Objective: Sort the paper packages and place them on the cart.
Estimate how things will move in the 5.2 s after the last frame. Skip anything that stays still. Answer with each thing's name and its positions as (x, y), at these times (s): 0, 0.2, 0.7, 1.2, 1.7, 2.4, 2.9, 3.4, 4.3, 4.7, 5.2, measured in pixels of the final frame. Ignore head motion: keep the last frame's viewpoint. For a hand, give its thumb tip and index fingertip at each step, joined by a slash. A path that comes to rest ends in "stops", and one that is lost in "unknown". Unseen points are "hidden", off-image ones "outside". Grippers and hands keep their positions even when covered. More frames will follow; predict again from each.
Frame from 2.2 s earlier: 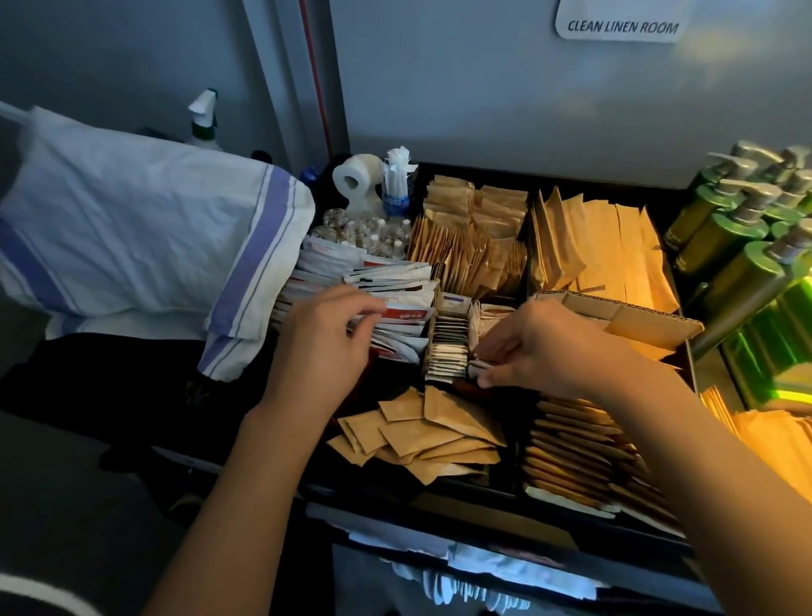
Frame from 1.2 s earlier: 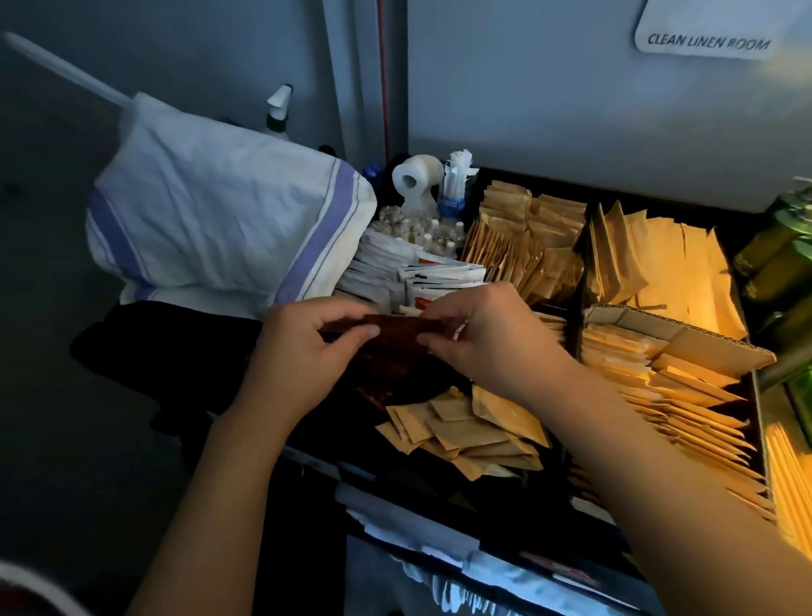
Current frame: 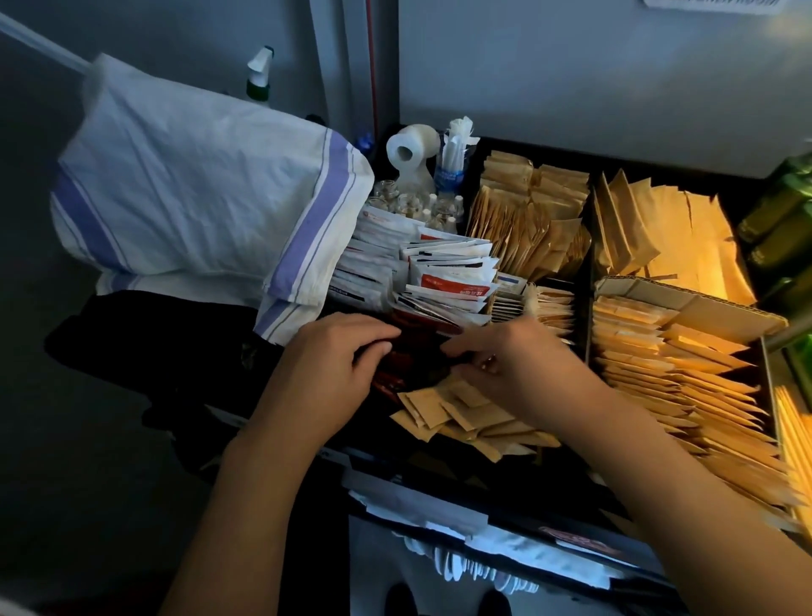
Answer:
bunch of long brown paper packets: (457, 406) (457, 406) (470, 402) (452, 399) (434, 406) (466, 374) (411, 359) (604, 366) outside outside outside
left hand: (384, 343)/(399, 326) (424, 376)/(440, 356) (457, 426)/(461, 377) (425, 409)/(442, 382) (392, 442)/(435, 379) (428, 377)/(451, 349) (366, 369)/(388, 336) (563, 367)/(604, 337) outside outside outside
right hand: (460, 369)/(439, 344) (508, 393)/(498, 355) (514, 427)/(496, 363) (493, 387)/(465, 369) (469, 415)/(425, 386) (509, 393)/(483, 345) (435, 399)/(429, 321) (660, 409)/(657, 357) outside outside outside

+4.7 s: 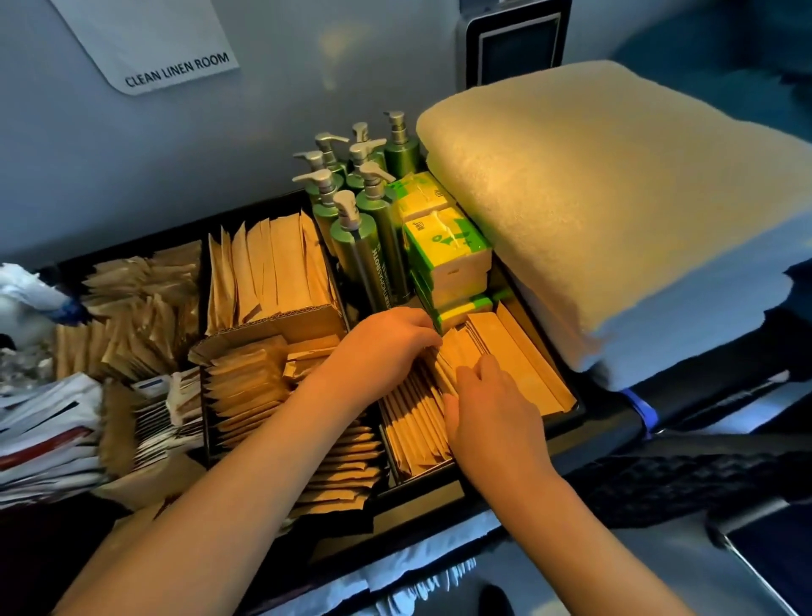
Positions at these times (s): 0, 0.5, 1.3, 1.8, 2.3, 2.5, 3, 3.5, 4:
bunch of long brown paper packets: (435, 368) (429, 369) (435, 378) (414, 387) (415, 396) stops
small brown paper packet: hidden hidden hidden hidden (200, 466) (200, 466) (197, 471) (205, 433) (320, 353)
left hand: (420, 346)/(443, 341) (420, 344)/(445, 344) (414, 353)/(451, 336) (372, 353)/(390, 337) (106, 488)/(121, 455) (46, 563)/(62, 526) (46, 592)/(58, 553) (87, 487)/(95, 451) (251, 368)/(259, 342)
right hand: (447, 390)/(454, 379) (444, 406)/(443, 380) (438, 392)/(440, 386) (419, 383)/(414, 366) (200, 454)/(182, 420) (126, 520)/(98, 490) (162, 509)/(127, 480) (111, 481)/(106, 460) (307, 360)/(278, 351)

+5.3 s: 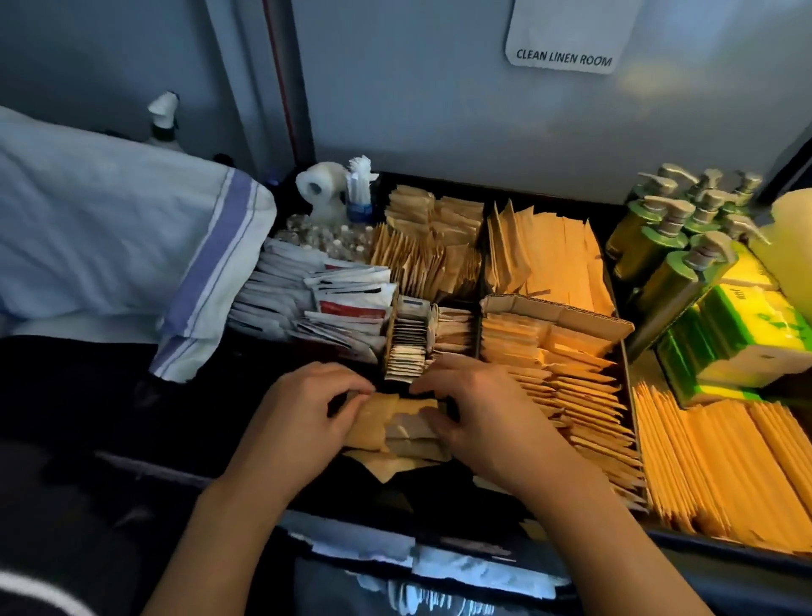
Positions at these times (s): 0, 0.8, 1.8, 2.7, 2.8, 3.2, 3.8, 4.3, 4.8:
small brown paper packet: (377, 419) (387, 402) (546, 363) hidden hidden hidden hidden hidden hidden
small brown paper packet: (387, 466) (387, 466) (387, 466) (387, 466) (387, 466) (376, 461) (423, 394) (620, 358) (599, 372)
left hand: (361, 402)/(378, 392) (349, 413)/(359, 390) (575, 355)/(595, 348) (460, 371)/(471, 361) (426, 385)/(435, 377) (341, 429)/(366, 422) (411, 392)/(414, 379) (589, 350)/(604, 334) (582, 378)/(592, 368)
right hand: (423, 409)/(403, 387) (387, 406)/(368, 397) (628, 364)/(617, 353) (516, 392)/(500, 366) (476, 401)/(458, 380) (376, 491)/(361, 441) (447, 394)/(430, 378) (658, 367)/(647, 351) (621, 391)/(614, 381)

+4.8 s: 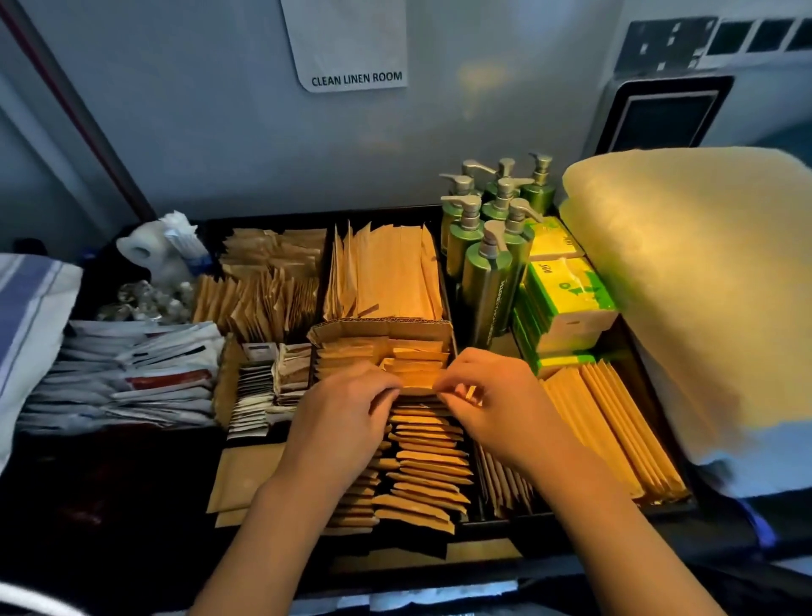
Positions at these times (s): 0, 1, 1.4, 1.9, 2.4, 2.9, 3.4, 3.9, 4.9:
small brown paper packet: (244, 476) (244, 476) (221, 473) (197, 456) (334, 400) (416, 388) (417, 390) hidden hidden
left hand: (398, 391)/(408, 378) (193, 454)/(202, 441) (160, 475)/(172, 461) (173, 466)/(180, 443) (312, 403)/(320, 383) (391, 390)/(398, 375) (400, 393)/(407, 383) (309, 414)/(317, 400) (145, 509)/(155, 495)
right hand: (438, 394)/(430, 386) (236, 455)/(227, 431) (235, 501)/(223, 471) (209, 463)/(175, 454) (361, 399)/(345, 386) (442, 390)/(431, 378) (436, 399)/(426, 391) (355, 417)/(343, 395) (248, 502)/(225, 470)

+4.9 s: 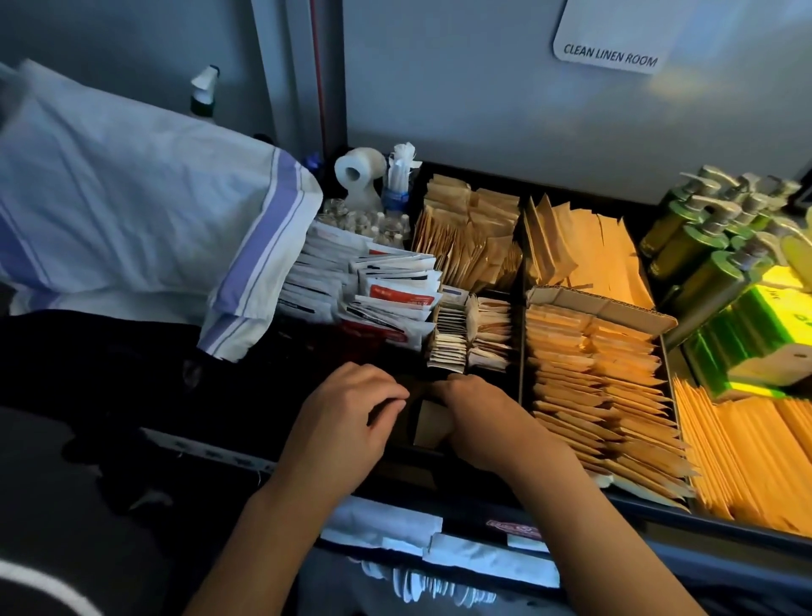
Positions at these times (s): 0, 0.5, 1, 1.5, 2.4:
small brown paper packet: (431, 423) (500, 377) (663, 357) (679, 367) (662, 377)
left hand: (398, 404)/(407, 394) (475, 370)/(480, 355) (639, 349)/(646, 334) (656, 358)/(670, 345) (636, 375)/(651, 367)
right hand: (444, 427)/(422, 393) (508, 367)/(504, 357) (692, 353)/(691, 341) (705, 367)/(709, 360) (675, 387)/(675, 374)

